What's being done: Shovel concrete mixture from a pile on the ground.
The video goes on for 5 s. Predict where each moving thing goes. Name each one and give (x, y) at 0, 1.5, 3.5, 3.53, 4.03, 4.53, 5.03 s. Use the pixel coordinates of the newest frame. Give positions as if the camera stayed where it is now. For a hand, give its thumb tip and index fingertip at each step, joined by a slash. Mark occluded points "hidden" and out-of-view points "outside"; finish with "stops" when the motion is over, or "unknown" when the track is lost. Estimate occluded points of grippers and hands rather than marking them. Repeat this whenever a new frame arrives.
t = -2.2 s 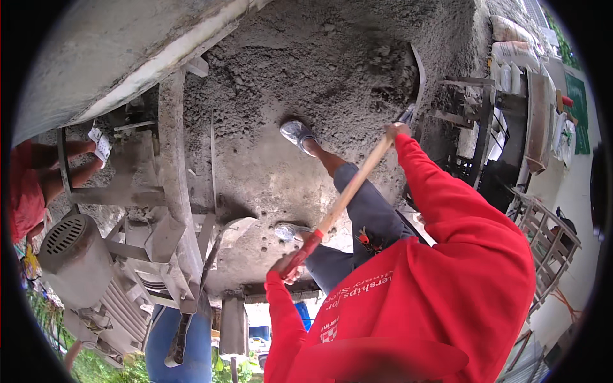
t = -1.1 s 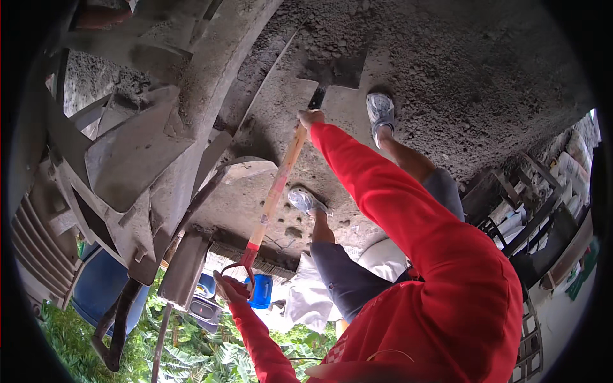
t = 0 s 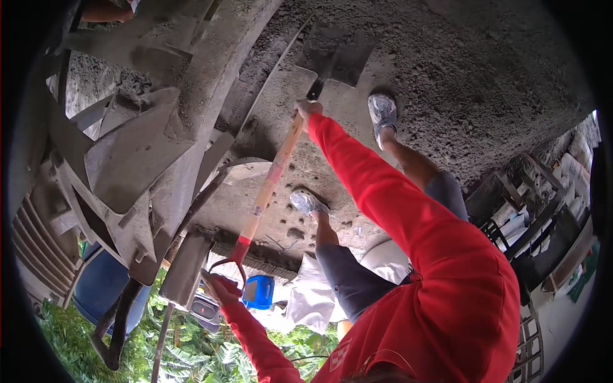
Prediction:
wooden shovel with red D-grip: (285, 153) (340, 174) hidden hidden (465, 64) (419, 66) (445, 143)
left hand: (202, 287)/(216, 287) (230, 301)/(249, 302) unknown
right hand: (287, 114)/(290, 117) (357, 100)/(359, 102) (522, 24)/(520, 29) (503, 18)/(501, 23) (389, 103)/(384, 112) (423, 12)/(422, 19) (446, 99)/(448, 110)

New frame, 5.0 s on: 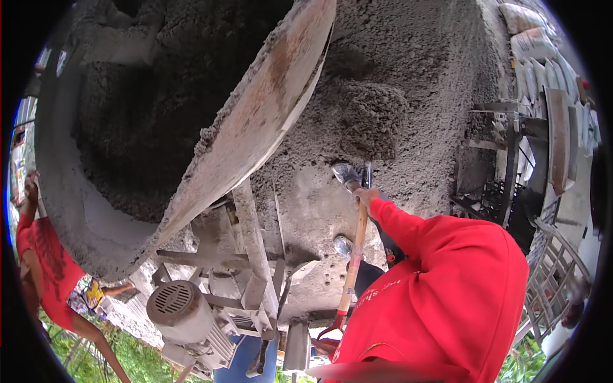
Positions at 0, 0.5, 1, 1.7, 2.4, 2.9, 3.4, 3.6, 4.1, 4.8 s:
wooden shovel with red D-grip: (362, 218) (411, 173) (390, 271) (403, 298) (437, 205) (415, 164) (377, 157) (371, 159) (373, 215) (405, 239)
left hand: (311, 311)/(327, 312) (326, 254)/(340, 263) (286, 306)/(304, 306) (387, 263)/(385, 263) (428, 188)/(421, 187) (408, 160)/(401, 166) (361, 123)/(357, 135) (358, 119)/(356, 126) (374, 183)/(373, 188) (391, 199)/(388, 200)
right hand: (356, 188)/(360, 194) (436, 119)/(443, 124) (409, 234)/(409, 235) (465, 358)/(458, 339) (480, 266)/(478, 260) (449, 229)/(448, 226) (417, 234)/(416, 235) (413, 249)/(412, 250) (405, 314)/(403, 315) (433, 317)/(430, 319)

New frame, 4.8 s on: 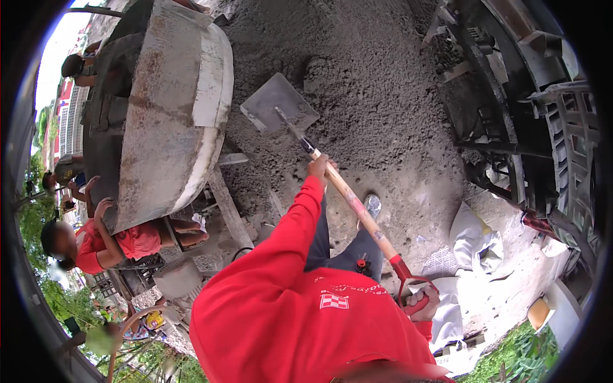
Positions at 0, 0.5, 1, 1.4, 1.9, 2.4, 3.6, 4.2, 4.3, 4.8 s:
wooden shovel with red D-grip: (340, 185) (264, 96) (274, 75) (304, 97) (292, 123) (310, 179) (349, 227) (289, 125) (282, 114) (300, 132)
left hand: (325, 155)/(325, 158) (285, 91)/(284, 96) (285, 72)/(287, 77) (302, 90)/(308, 104) (286, 101)/(284, 103) (311, 154)/(312, 156) (337, 198)/(337, 200) (306, 123)/(304, 125) (300, 112)/(299, 116) (280, 130)/(290, 142)
right hand: (425, 284)/(421, 286) (339, 109)/(325, 105) (327, 85)/(328, 87) (380, 145)/(383, 147) (360, 203)/(360, 203) (366, 304)/(366, 305) (428, 309)/(427, 313) (353, 161)/(353, 172) (347, 143)/(348, 152) (374, 186)/(375, 188)

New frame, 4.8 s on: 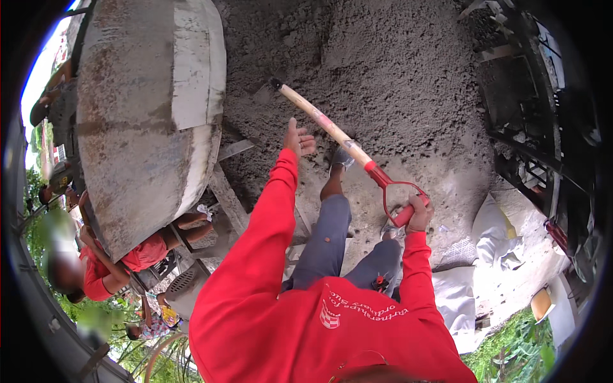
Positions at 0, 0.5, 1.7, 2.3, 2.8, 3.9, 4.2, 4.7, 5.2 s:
wooden shovel with red D-grip: (322, 120) (323, 132) (430, 203) (391, 261) (322, 204) (319, 139) (336, 171) (397, 237) (444, 249)
left hand: (294, 115)/(307, 127) (302, 97)/(301, 100) (452, 169)/(448, 170) (400, 245)/(396, 245) (343, 177)/(341, 179) (299, 106)/(301, 111) (321, 137)/(320, 141) (409, 203)/(404, 209) (469, 209)/(461, 208)
right hand: (417, 195)/(417, 197) (408, 220)/(407, 221) (363, 342)/(365, 343) (413, 358)/(414, 354) (404, 300)/(398, 305) (406, 221)/(405, 222) (412, 267)/(411, 268) (381, 365)/(383, 361) (397, 336)/(402, 336)

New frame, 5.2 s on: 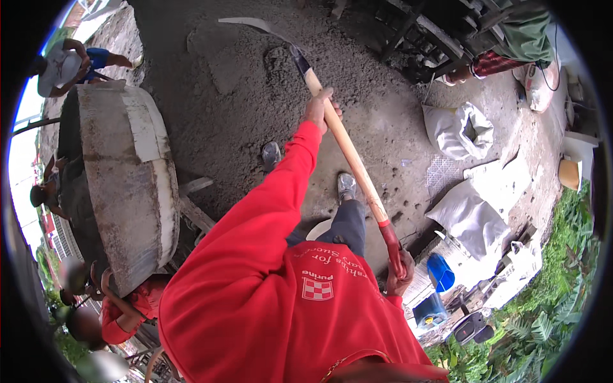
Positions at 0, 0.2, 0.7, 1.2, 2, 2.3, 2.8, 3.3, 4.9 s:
wooden shovel with red D-grip: (339, 132) (330, 151) (216, 134) (189, 105) (226, 116) (238, 141) (298, 173) (318, 124) (203, 135)
left hand: (329, 91)/(329, 99) (324, 126)/(324, 131) (235, 127)/(237, 130) (205, 94)/(207, 97) (208, 107)/(213, 109) (224, 124)/(224, 126) (292, 148)/(293, 153) (321, 84)/(319, 92) (215, 132)/(226, 134)
right hand: (393, 260)/(399, 257) (415, 267)/(414, 267) (274, 142)/(276, 153) (212, 88)/(214, 91) (310, 126)/(310, 127) (318, 181)/(318, 184) (383, 291)/(379, 290) (347, 267)/(354, 267) (241, 140)/(242, 145)

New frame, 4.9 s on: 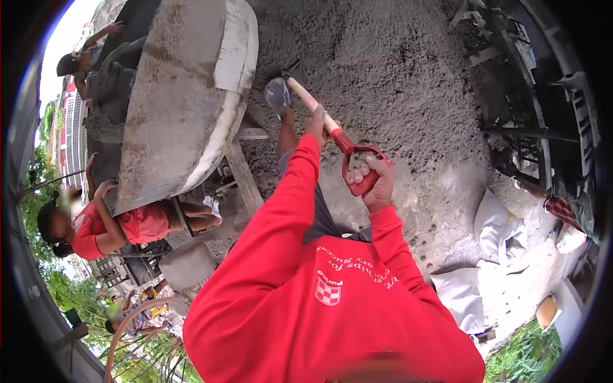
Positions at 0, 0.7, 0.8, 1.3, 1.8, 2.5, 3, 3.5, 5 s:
wooden shovel with red D-grip: (314, 106) (327, 117) (324, 119) (346, 188) (385, 206) (338, 139) (318, 102) (341, 129) (367, 205)
left hand: (321, 105)/(329, 114) (302, 86)/(307, 95) (305, 89)/(305, 94) (342, 155)/(340, 161) (374, 171)/(368, 172) (352, 134)/(351, 138) (311, 94)/(325, 101) (301, 109)/(310, 122) (358, 170)/(356, 173)
right hand: (371, 156)/(369, 162) (403, 195)/(401, 195) (400, 203)/(398, 203) (410, 302)/(409, 302) (422, 310)/(422, 317) (442, 206)/(437, 218) (388, 141)/(388, 147) (414, 189)/(415, 191) (427, 306)/(424, 307)

